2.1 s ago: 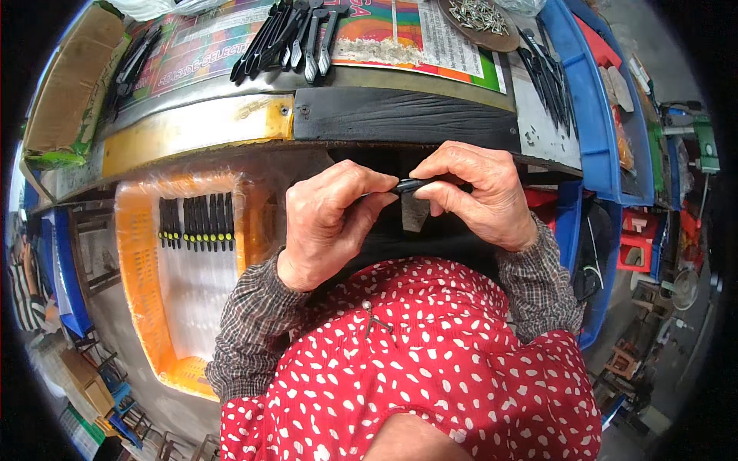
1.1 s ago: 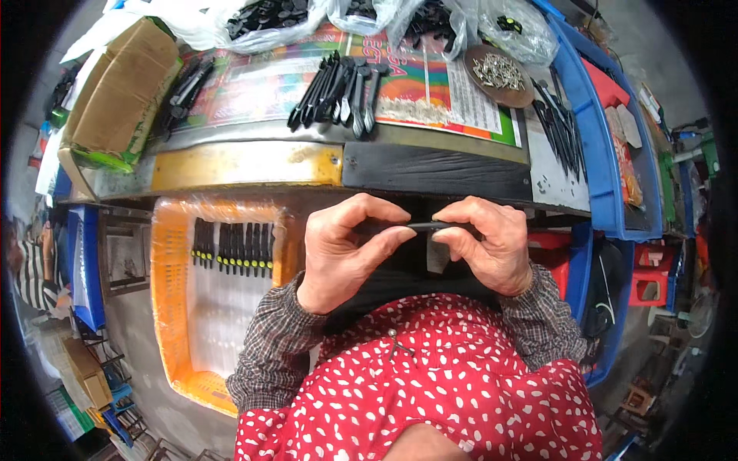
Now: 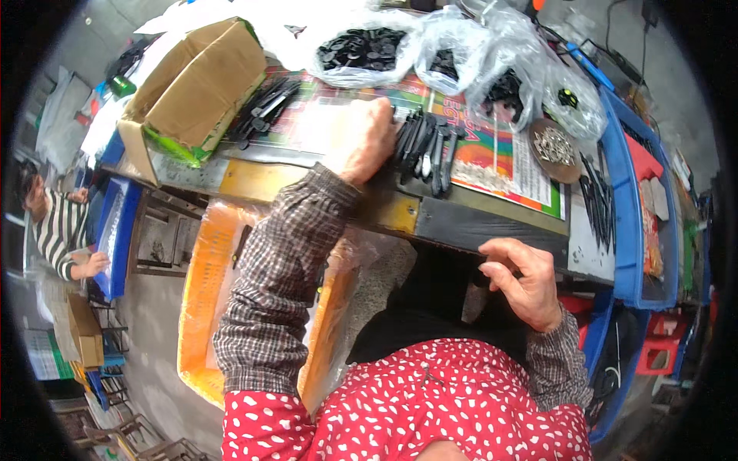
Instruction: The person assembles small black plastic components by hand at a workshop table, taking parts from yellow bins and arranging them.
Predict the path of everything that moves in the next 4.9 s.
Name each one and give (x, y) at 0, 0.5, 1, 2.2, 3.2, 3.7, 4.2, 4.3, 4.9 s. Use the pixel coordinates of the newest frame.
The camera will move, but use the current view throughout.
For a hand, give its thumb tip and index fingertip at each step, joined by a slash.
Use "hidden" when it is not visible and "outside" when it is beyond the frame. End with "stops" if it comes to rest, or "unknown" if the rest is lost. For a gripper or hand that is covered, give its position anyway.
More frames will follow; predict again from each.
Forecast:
long black plastic clip arm: hidden hidden (281, 108) (347, 147) (477, 233) (476, 260) (472, 276) stops
short black plastic clip lever: hidden hidden hidden hidden (498, 248) (516, 260) (500, 268) (498, 268) (491, 272)
left hand: (391, 125)/(386, 113) (282, 102)/(279, 95) (284, 115)/(280, 112) (344, 154)/(346, 145) (475, 243)/(476, 228) (471, 268)/(471, 260) (465, 283)/(474, 272) stops
right hand: (484, 268)/(485, 252) (483, 268)/(485, 252) (488, 261)/(489, 245) (495, 96)/(496, 93) (496, 256)/(497, 239) (514, 269)/(518, 251) (504, 275)/(501, 262) (502, 276)/(498, 263) (497, 277)/(494, 267)

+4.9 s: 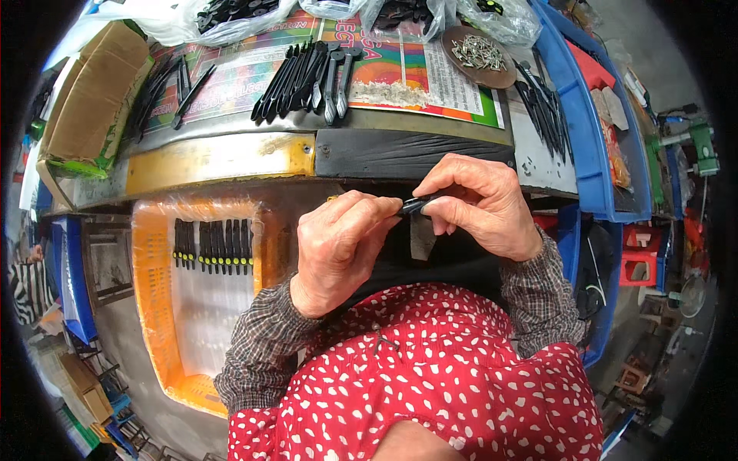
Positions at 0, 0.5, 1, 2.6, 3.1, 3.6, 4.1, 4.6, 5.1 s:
long black plastic clip arm: (404, 210) (406, 211) (400, 212) (308, 62) (269, 81) stops
long black plastic clip arm: (194, 95) (194, 95) (194, 95) (194, 95) (197, 87) (184, 86) (213, 102) (246, 112) (368, 138)
short black plastic clip lever: hidden hidden hidden hidden hidden hidden hidden (406, 21) (396, 157)
left hand: (387, 219)/(396, 207) (390, 220)/(399, 207) (389, 219)/(394, 207) (309, 63)/(301, 41) (204, 94)/(197, 87) (191, 91)/(185, 91) (221, 112)/(217, 100) (251, 128)/(253, 113) (371, 157)/(368, 141)
right hand: (428, 207)/(421, 196) (430, 209)/(424, 202) (418, 210)/(414, 198) (418, 186)/(413, 171) (415, 180)/(409, 170) (426, 53)/(426, 51) (410, 16)/(403, 13) (415, 32)/(408, 21) (399, 168)/(390, 146)

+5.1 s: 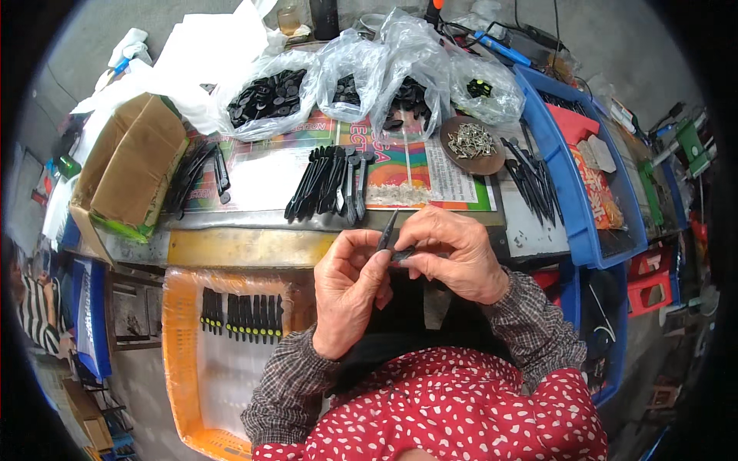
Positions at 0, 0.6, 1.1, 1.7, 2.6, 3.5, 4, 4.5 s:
long black plastic clip arm: (383, 242) (414, 266) (417, 293) (418, 293) (414, 295) (359, 266) (268, 181) (298, 190)
short black plastic clip lever: (405, 254) (431, 270) (442, 276) (431, 286) (429, 288) (401, 266) hidden hidden
left hand: (386, 254)/(383, 240) (408, 275)/(404, 264) (408, 299)/(412, 287) (403, 300)/(411, 288) (407, 300)/(410, 291) (349, 263)/(349, 249) (274, 161)/(267, 131) (261, 160)/(259, 151)
right hand: (408, 262)/(400, 245) (435, 277)/(430, 263) (449, 281)/(446, 266) (440, 288)/(436, 280) (431, 296)/(431, 285) (398, 284)/(398, 263) (412, 265)/(408, 245) (417, 261)/(411, 249)

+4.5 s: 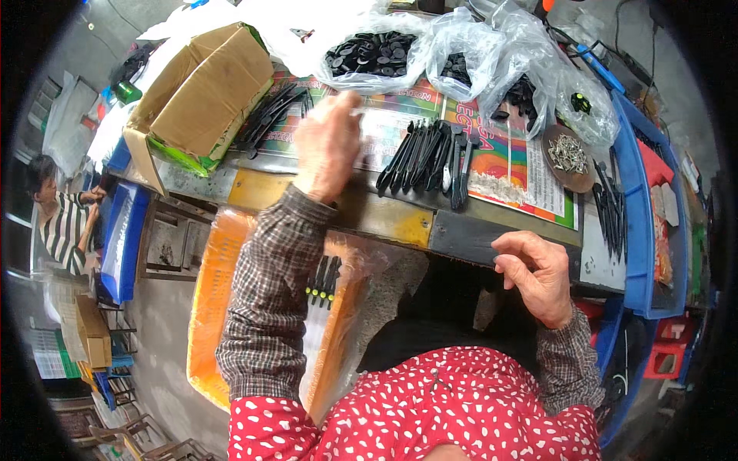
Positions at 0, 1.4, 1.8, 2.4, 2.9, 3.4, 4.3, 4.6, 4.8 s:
long black plastic clip arm: hidden (345, 139) (420, 183) (489, 253) (495, 287) (499, 291) (493, 296) stops
short black plastic clip lever: (499, 115) (498, 114) (506, 141) (506, 269) (530, 280) (516, 289) (508, 293) stops
left hand: (356, 114)/(355, 104) (345, 149)/(341, 147) (421, 197)/(416, 186) (488, 264)/(485, 253) (484, 292)/(489, 281) (478, 297)/(493, 288) (478, 300)/(488, 291) (475, 304)/(489, 293) (475, 306)/(488, 294)
right hand: (500, 259)/(497, 246) (508, 121)/(508, 115) (522, 151)/(522, 144) (504, 277)/(507, 261) (531, 285)/(536, 269) (521, 295)/(523, 285) (515, 298)/(515, 291) stops

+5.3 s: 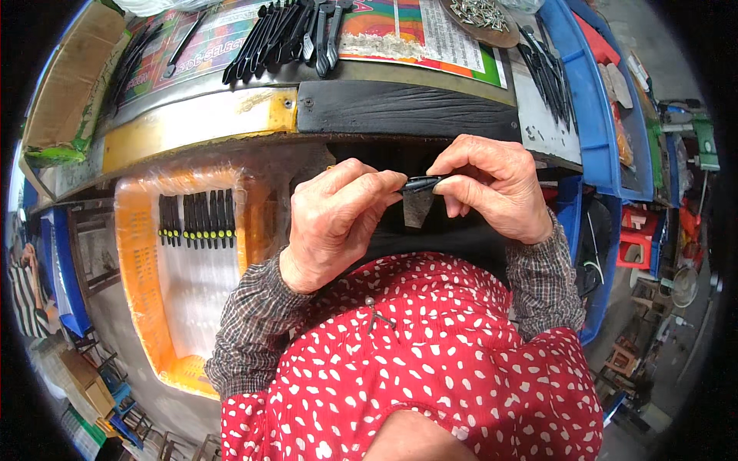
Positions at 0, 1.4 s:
long black plastic clip arm: (406, 187) (388, 181)
right hand: (440, 185)/(434, 177) (403, 187)/(405, 173)

